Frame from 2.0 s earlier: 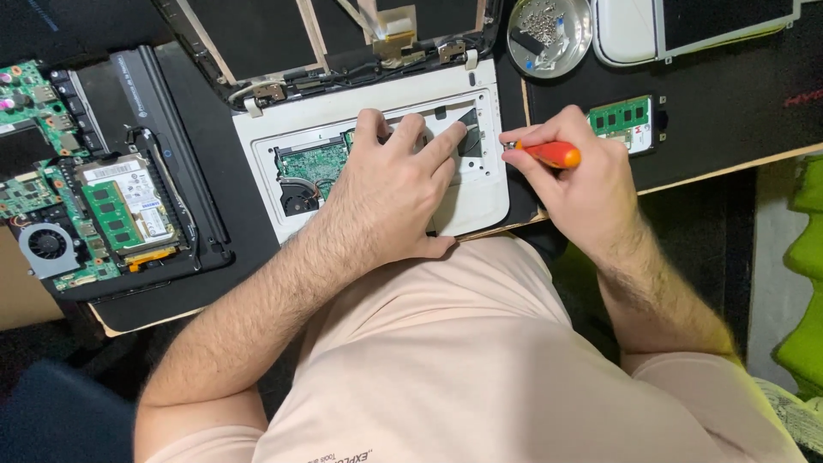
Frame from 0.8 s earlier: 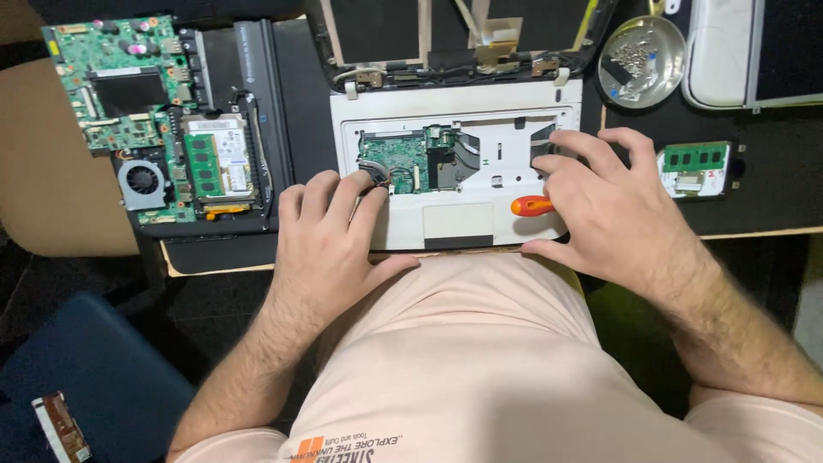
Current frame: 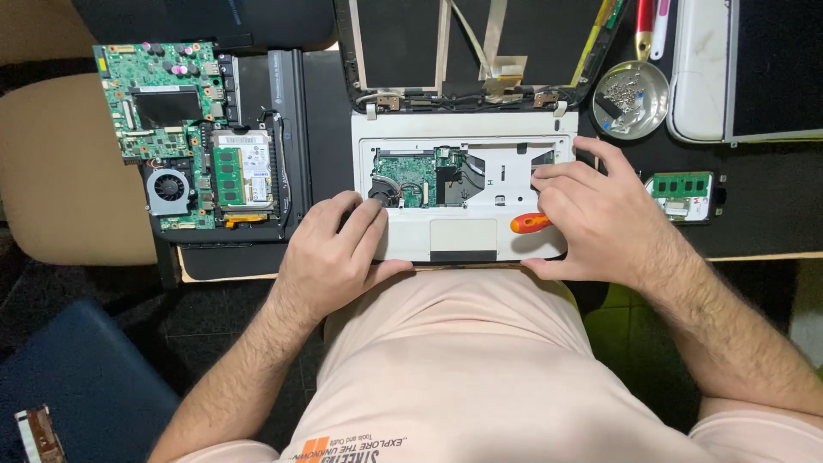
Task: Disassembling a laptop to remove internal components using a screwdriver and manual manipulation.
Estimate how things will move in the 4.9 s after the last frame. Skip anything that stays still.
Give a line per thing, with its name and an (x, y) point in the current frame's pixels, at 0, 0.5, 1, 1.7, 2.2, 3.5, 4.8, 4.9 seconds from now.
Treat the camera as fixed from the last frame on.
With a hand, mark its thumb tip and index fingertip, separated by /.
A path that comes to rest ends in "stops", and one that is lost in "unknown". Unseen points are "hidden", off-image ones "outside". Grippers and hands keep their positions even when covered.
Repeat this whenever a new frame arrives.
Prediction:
orange-handled screwdriver: (532, 223) (539, 212) (405, 148) (379, 127) (383, 132) (338, 158) (486, 224) (483, 226)
left hand: (418, 267)/(380, 210) (411, 264)/(360, 223) (408, 265)/(353, 220) (405, 266)/(353, 222) (405, 266)/(353, 222) (418, 266)/(357, 228) (414, 269)/(357, 216) (437, 281)/(393, 211)
right hand: (518, 255)/(555, 211) (518, 268)/(554, 201) (380, 173)/(377, 157) (365, 146)/(364, 130) (369, 150)/(365, 138) (340, 166)/(347, 156) (485, 263)/(499, 214) (485, 262)/(499, 214)

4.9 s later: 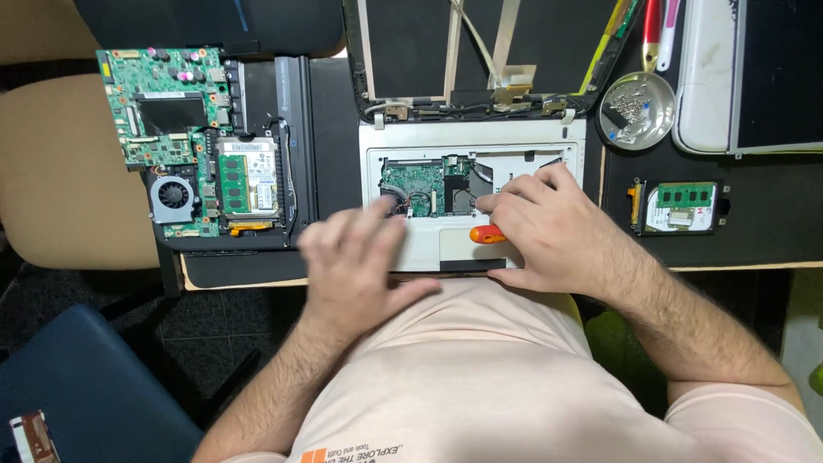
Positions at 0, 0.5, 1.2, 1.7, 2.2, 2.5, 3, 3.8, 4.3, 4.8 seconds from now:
orange-handled screwdriver: (489, 234) (495, 247) (666, 188) (656, 177) (652, 155) (676, 161) (644, 202) (714, 215) outside hidden
white laptop palm rest cover: (471, 195) (468, 195) (470, 192) (470, 190) (471, 190) (471, 192) (484, 213) (518, 216) (654, 243) hidden
small laptop with dark gray stickered lid: (472, 113) (472, 113) (472, 113) (472, 113) (472, 113) (472, 113) (472, 113) (472, 113) (475, 126) (492, 179)
left hand: (444, 290)/(400, 220) (469, 275)/(467, 208) (474, 265)/(476, 208) (484, 264)/(473, 214) (487, 267)/(472, 216) (481, 270)/(472, 220) (498, 297)/(484, 235) (331, 170)/(334, 144) (291, 38)/outside (271, 130)/(352, 182)
right hand: (491, 270)/(505, 222) (480, 269)/(503, 238) (644, 177)/(658, 175) (625, 155)/(655, 166) (608, 148)/(641, 154) (649, 141)/(655, 149) (587, 215)/(626, 212) (640, 218)/(683, 221) (787, 231)/outside unknown

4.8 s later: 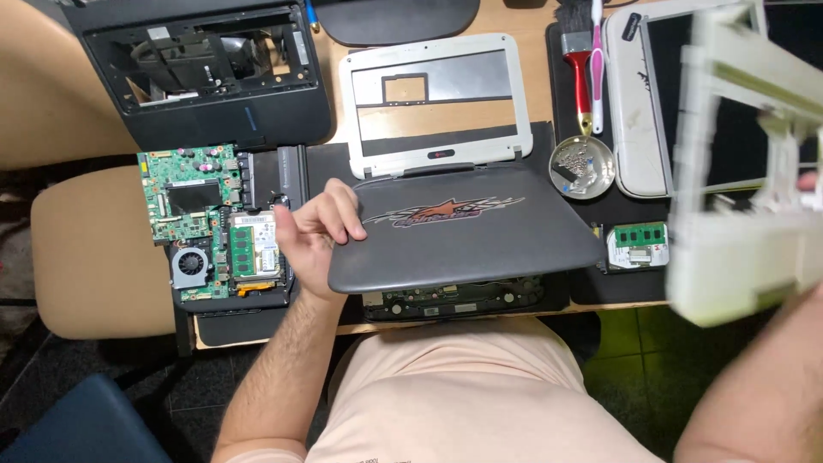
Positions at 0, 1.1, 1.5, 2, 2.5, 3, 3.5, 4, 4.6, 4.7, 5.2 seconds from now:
orange-handled screwdriver: hidden outside outside (499, 20) (493, 35) (733, 346) (483, 327) (488, 340) (486, 334) (486, 334) (492, 339)
white laptop palm rest cover: hidden (426, 33) (413, 31) (406, 11) (410, 12) (412, 45) stops
left hand: (270, 207)/(337, 242) (366, 127)/(350, 110) (359, 135)/(349, 107) (370, 120)/(354, 81) (373, 127)/(356, 81) (312, 278)/(360, 227) (300, 255)/(361, 210) (353, 174)/(355, 172) (351, 176)/(354, 167) (354, 175)/(357, 165) (396, 169)/(379, 157)

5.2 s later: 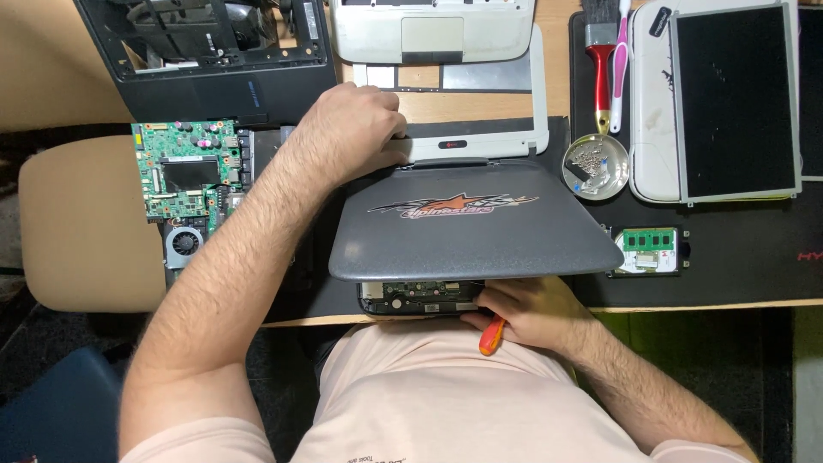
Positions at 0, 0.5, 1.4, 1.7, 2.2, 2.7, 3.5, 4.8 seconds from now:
orange-handled screwdriver: (492, 333) (487, 327) (487, 327) (491, 328) (652, 263) (595, 246) (591, 256) (595, 246)
small laptop with dark gray stickered lid: (465, 233) (465, 228) (451, 173) stops
left hand: (403, 152)/(386, 138) (322, 230)/(365, 202) (328, 40)/(350, 99) (325, 104)/(319, 118) (374, 266)/(370, 263) (378, 265)/(375, 266) (379, 270)/(363, 290) (368, 303)/(367, 303)
right hand: (463, 315)/(489, 306) (457, 310)/(483, 301) (454, 314)/(481, 302) (459, 317)/(480, 301) (650, 252)/(626, 253) (575, 231)/(594, 238) (568, 250)/(593, 238) (578, 239)/(603, 225)

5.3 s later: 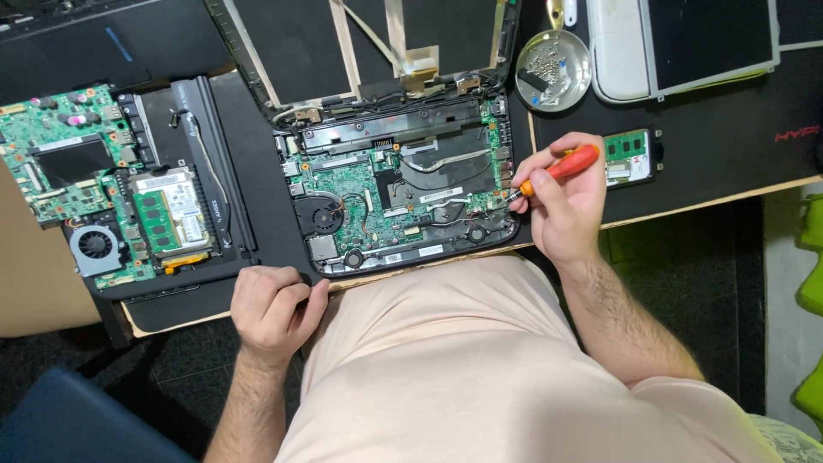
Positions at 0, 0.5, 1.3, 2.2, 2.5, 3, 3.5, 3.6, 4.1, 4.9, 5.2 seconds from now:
orange-handled screwdriver: (557, 171) (492, 212) (477, 222) (475, 227) (479, 234) (478, 236) (476, 233) (480, 234) (503, 229) (516, 229) (518, 230)
left hand: (326, 277)/(315, 290) (416, 223)/(405, 229) (414, 220)/(408, 218) (416, 219)/(409, 217) (415, 219)/(407, 220) (417, 220)/(407, 221) (417, 221)/(407, 222) (417, 221)/(409, 221) stops
right hand: (535, 169)/(562, 147) (454, 212)/(491, 194) (442, 214)/(470, 216) (441, 215)/(465, 226) (443, 219)/(469, 230) (443, 220)/(468, 235) (439, 219)/(465, 232) (442, 221)/(468, 234) (462, 216)/(494, 228) (478, 210)/(508, 225) (479, 211)/(509, 226)

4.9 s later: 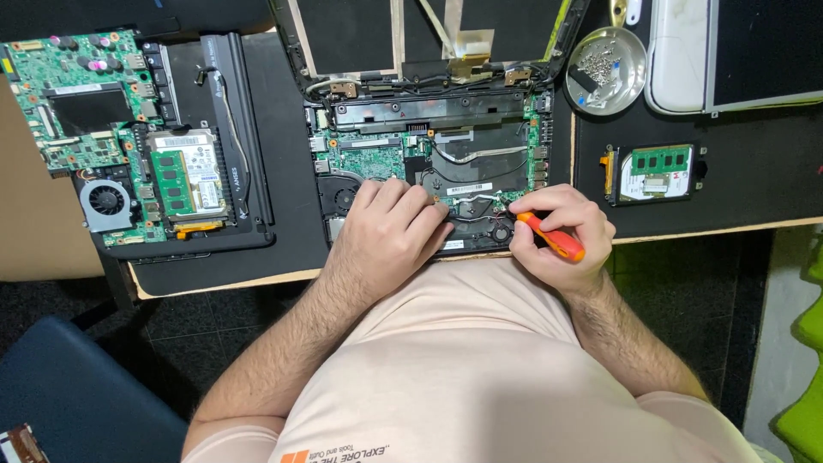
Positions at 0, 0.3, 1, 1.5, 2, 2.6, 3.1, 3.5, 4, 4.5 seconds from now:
orange-handled screwdriver: (550, 237) (551, 238) (551, 241) (530, 251) (518, 253) (517, 256) (550, 260) (559, 259) (557, 260) (648, 130)
short white ribbon cable: (475, 198) (475, 198) (475, 198) (485, 197) (490, 195) (487, 196) (501, 189) (530, 159) (569, 117) (611, 72)
left hand: (447, 216)/(441, 211) (447, 216)/(441, 211) (447, 216)/(441, 212) (477, 189)/(464, 196) (477, 191)/(470, 198) (473, 191)/(461, 200) (496, 180)/(482, 188) (601, 70)/(602, 89) (618, 48)/(615, 55) (439, 192)/(426, 197)
right hand: (512, 212)/(542, 231) (513, 213)/(542, 232) (512, 217)/(543, 238) (496, 225)/(524, 244) (492, 227)/(510, 246) (491, 232)/(510, 250) (517, 235)/(545, 254) (527, 233)/(558, 248) (525, 231)/(557, 246) (623, 88)/(635, 81)

